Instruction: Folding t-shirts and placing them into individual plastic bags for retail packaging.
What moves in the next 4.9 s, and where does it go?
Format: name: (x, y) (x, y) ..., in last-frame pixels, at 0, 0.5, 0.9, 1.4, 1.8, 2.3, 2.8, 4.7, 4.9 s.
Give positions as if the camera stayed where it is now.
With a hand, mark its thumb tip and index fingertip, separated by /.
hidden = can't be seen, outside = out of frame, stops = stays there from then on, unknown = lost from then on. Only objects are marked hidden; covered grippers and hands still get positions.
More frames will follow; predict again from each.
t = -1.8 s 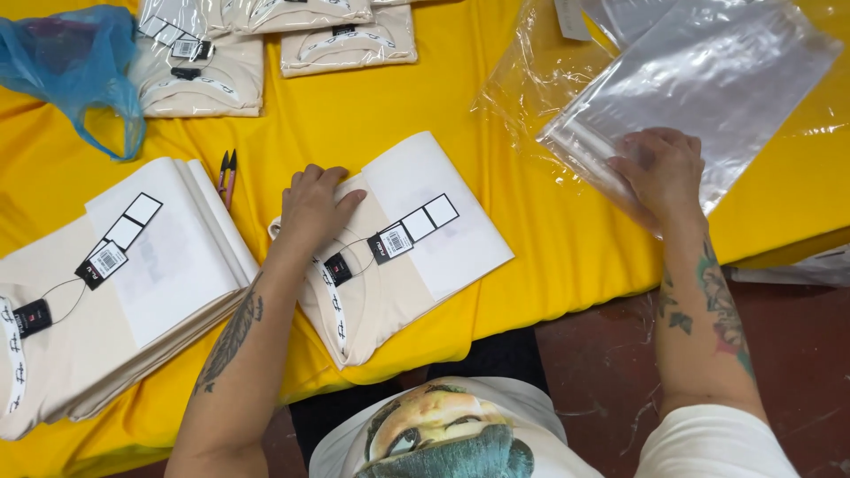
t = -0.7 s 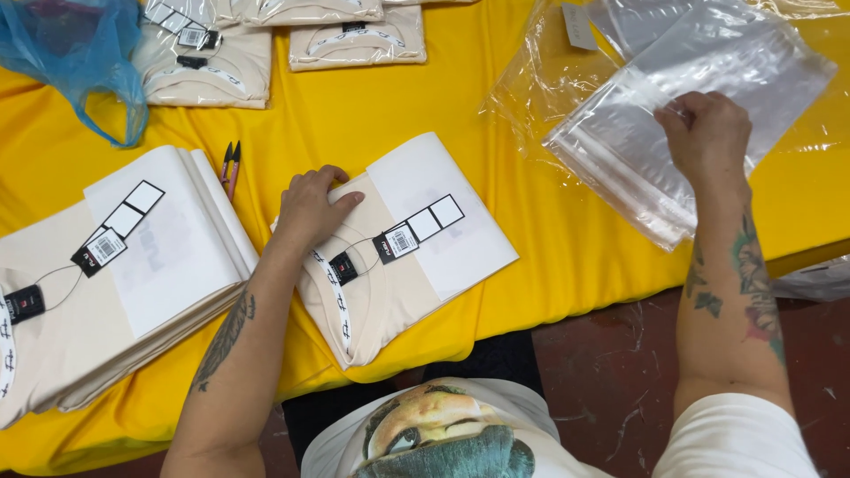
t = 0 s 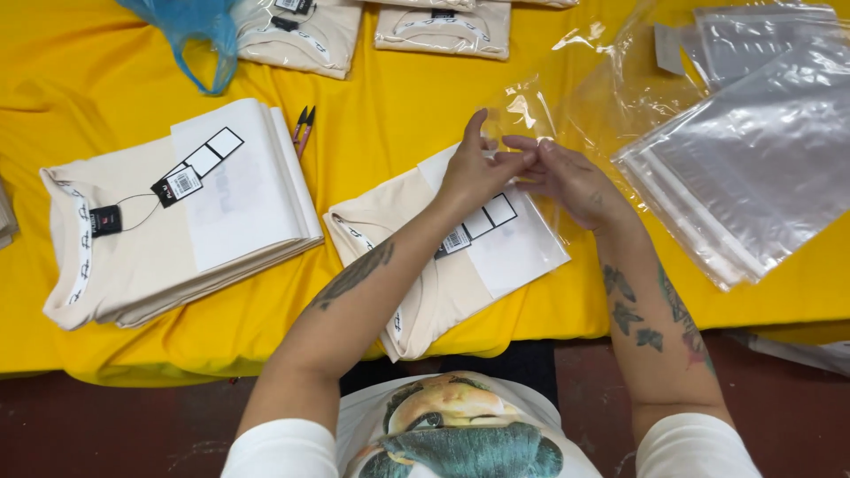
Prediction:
clear plastic packaging bag: (584, 139) (596, 155) (576, 167) (574, 165) (587, 154) (620, 91) (551, 136) (517, 96) (511, 92)
stack of clear plastic bags: (750, 157) (750, 157) (750, 157) (750, 157) (750, 157) (750, 157) (750, 157) outside (790, 151)
left hand: (533, 159)/(486, 115) (532, 125)/(505, 114) (467, 147)/(485, 135) (485, 156)/(491, 158) (557, 185)/(514, 150) (520, 30)/(541, 2) (509, 177)/(509, 178) (467, 148)/(468, 150) (467, 150)/(465, 151)
right hand: (544, 138)/(507, 136) (565, 133)/(526, 126) (492, 189)/(506, 153) (511, 189)/(515, 169) (514, 170)/(529, 180) (639, 125)/(645, 143) (556, 262)/(574, 232) (840, 38)/outside (695, 141)/(704, 131)

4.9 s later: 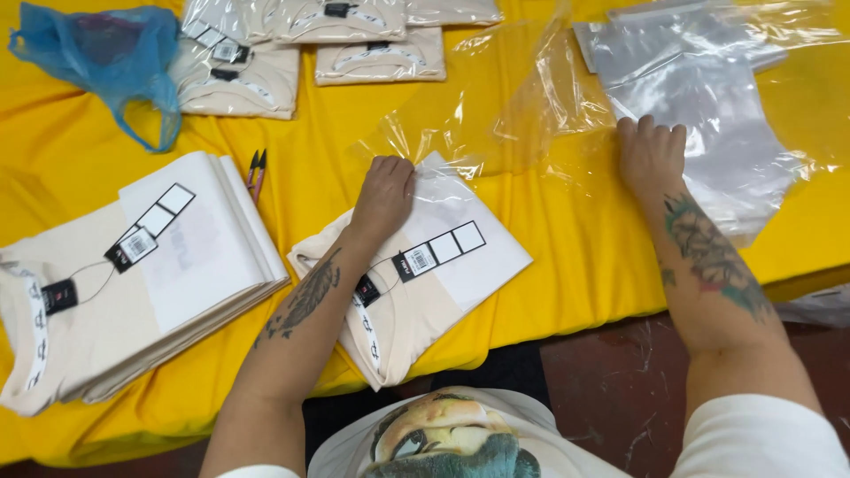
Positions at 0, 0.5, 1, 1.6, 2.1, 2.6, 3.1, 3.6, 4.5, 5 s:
folded cream t-shirt with tags and white paper: (409, 266) (401, 271) (389, 250) (386, 253) (390, 258) (394, 264) (393, 262) (393, 250) (415, 233) (405, 237)
clear plastic packaging bag: (445, 113) (460, 131) (484, 127) (484, 129) (485, 137) (494, 145) (500, 160) (480, 143) (457, 108) (448, 109)
stack of clear plastic bags: (704, 133) (680, 156) stops
left hand: (412, 173)/(412, 174) (455, 161)/(457, 156) (475, 218)/(500, 195) (460, 192)/(474, 184) (463, 220)/(488, 205) (463, 231)/(492, 225) (448, 231)/(476, 227) (413, 204)/(441, 184) (353, 127)/(373, 113) (401, 165)/(418, 139)
right hand: (626, 133)/(632, 123) (487, 265)/(500, 244) (469, 212)/(490, 172) (483, 180)/(479, 180) (511, 216)/(506, 211) (514, 235)/(504, 223) (485, 251)/(495, 237) (446, 223)/(477, 198) (484, 209)/(493, 182) (464, 198)/(488, 159)

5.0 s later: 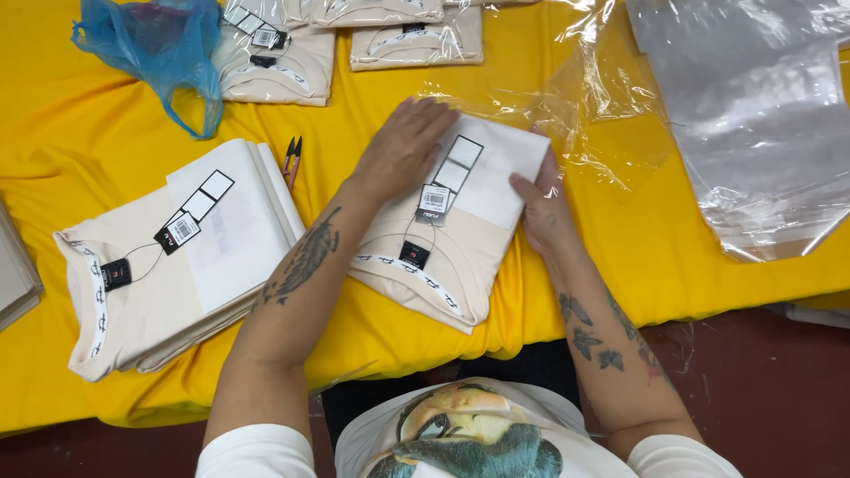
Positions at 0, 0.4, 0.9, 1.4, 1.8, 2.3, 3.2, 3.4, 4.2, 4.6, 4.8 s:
folded cream t-shirt with tags and white paper: (444, 215) (443, 218) (438, 214) (437, 219) (437, 217) (454, 231) (450, 246) (450, 246) (452, 241) (461, 204) (463, 203)
clear plastic packaging bag: (494, 80) (526, 91) (502, 93) (493, 89) (490, 92) (478, 102) (453, 115) (455, 133) (453, 172) (469, 170) (470, 169)
left hand: (443, 140)/(460, 113) (484, 162)/(518, 153) (439, 133)/(469, 118) (408, 121)/(431, 112) (395, 108)/(406, 109) (378, 156)/(387, 161) (384, 208)/(385, 209) (379, 227)/(381, 230) (455, 338)/(467, 307) (425, 289)/(435, 266) (415, 305)/(400, 275)
right hand: (506, 175)/(534, 135) (508, 161)/(552, 118) (505, 154)/(527, 135) (502, 161)/(530, 132) (503, 159)/(521, 134) (512, 160)/(528, 142) (529, 181)/(529, 183) (529, 206)/(530, 203) (489, 244)/(492, 244) (480, 276)/(482, 270) (467, 277)/(468, 261)

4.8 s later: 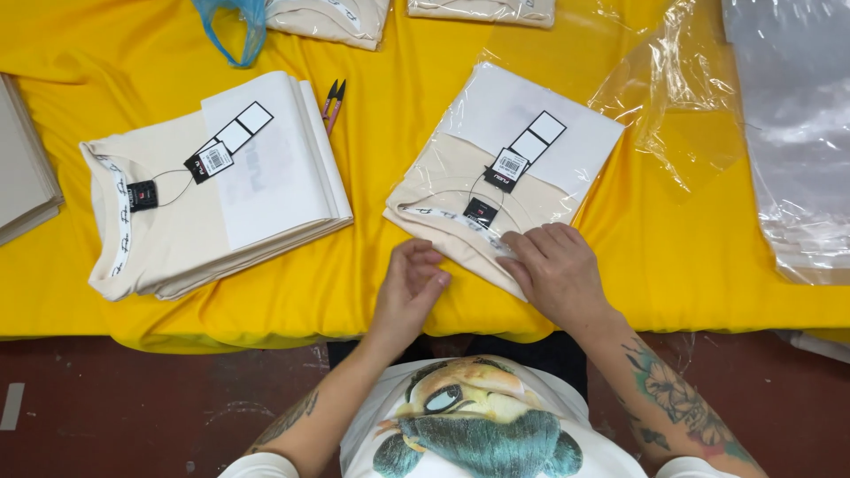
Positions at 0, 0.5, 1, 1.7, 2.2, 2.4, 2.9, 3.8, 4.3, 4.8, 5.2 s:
folded cream t-shirt with tags and white paper: (506, 179) (504, 183) (544, 182) (518, 160) (475, 128) (470, 134) (463, 137) (484, 120) (487, 102) (478, 102) (477, 102)
clear plastic packaging bag: (525, 143) (521, 154) (544, 182) (497, 183) (473, 174) (466, 176) (460, 174) (480, 160) (483, 137) (474, 137) (473, 136)
left hand: (444, 277)/(431, 244) (466, 256)/(477, 235) (473, 246)/(483, 239) (436, 173)/(468, 160) (519, 232)/(537, 204) (502, 238)/(521, 213) (438, 203)/(413, 172) (490, 220)/(488, 179) (449, 254)/(452, 239) (439, 252)/(441, 250) (441, 246)/(439, 251)
right hand: (501, 257)/(505, 241) (489, 265)/(490, 262) (466, 306)/(471, 309) (445, 352)/(449, 354) (439, 354)/(436, 351) (516, 275)/(527, 250) (462, 147)/(464, 112) (442, 147)/(436, 125) (433, 190)/(441, 134) (432, 176)/(434, 117) (432, 175)/(436, 117)

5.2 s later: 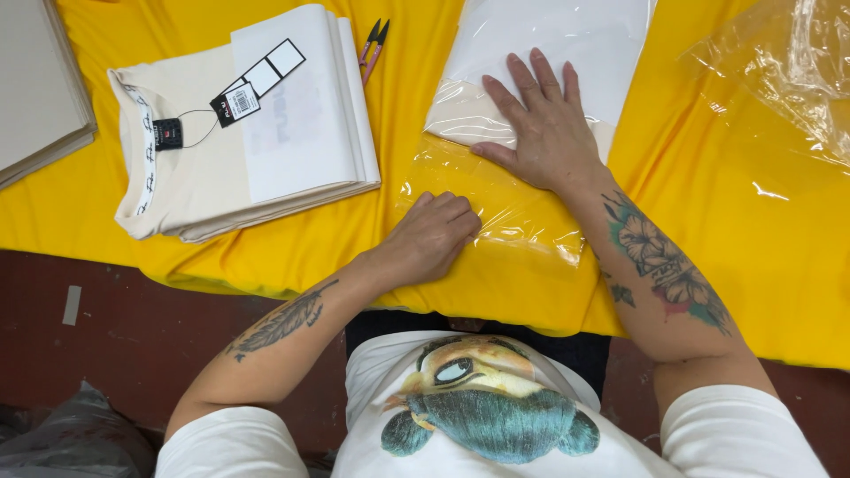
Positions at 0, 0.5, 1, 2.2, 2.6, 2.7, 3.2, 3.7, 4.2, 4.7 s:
folded cream t-shirt with tags and white paper: (538, 64) (539, 57) (536, 69) (553, 147) (545, 156) (542, 154) (535, 150) (528, 150) (519, 158) (519, 158)
clear plastic packaging bag: (527, 106) (526, 106) (525, 120) (546, 188) (540, 193) (538, 191) (528, 185) (527, 170) (521, 195) (519, 182)
left hand: (472, 228)/(470, 233) (334, 358)/(322, 366) (347, 357)/(364, 332) (594, 56)/(585, 32) (648, 55)/(635, 35) (633, 51)/(631, 20) (508, 249)/(522, 225) (436, 274)/(452, 253) (433, 308)/(451, 291) (425, 255)/(443, 243)
right hand: (474, 148)/(487, 78) (480, 145)/(486, 82) (608, 213)/(589, 180) (596, 322)/(580, 282) (589, 322)/(571, 289) (588, 323)/(568, 290) (595, 310)/(562, 284) (603, 301)/(573, 264) (583, 309)/(567, 288) (620, 271)/(605, 262)

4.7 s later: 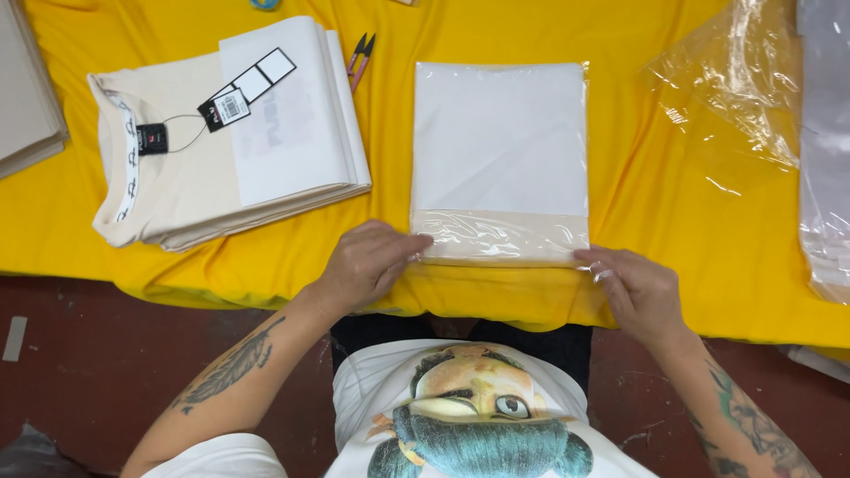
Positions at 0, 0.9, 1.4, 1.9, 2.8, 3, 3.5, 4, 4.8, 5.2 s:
folded cream t-shirt with tags and white paper: (501, 163) (499, 153) (506, 149) (525, 146) (541, 147) (541, 144) (540, 143) (537, 140) (543, 135) (543, 135)
clear plastic packaging bag: (501, 183) (497, 157) (502, 152) (523, 148) (537, 147) (537, 146) (539, 145) (537, 142) stops
left hand: (415, 253)/(432, 242) (506, 282)/(520, 251) (508, 252)/(509, 205) (466, 157)/(466, 133) (464, 147)/(467, 146) (497, 182)/(507, 173) (511, 222)/(532, 208) (515, 225)/(535, 197) (489, 129)/(488, 124) (472, 144)/(469, 129)
right hand: (596, 264)/(582, 256) (601, 216)/(588, 218) (590, 204)/(588, 207) (612, 199)/(614, 203) (633, 194)/(632, 202) (631, 195)/(631, 204) (619, 151)/(622, 158) (642, 161)/(632, 163) (640, 146)/(636, 151) (632, 143)/(632, 153)

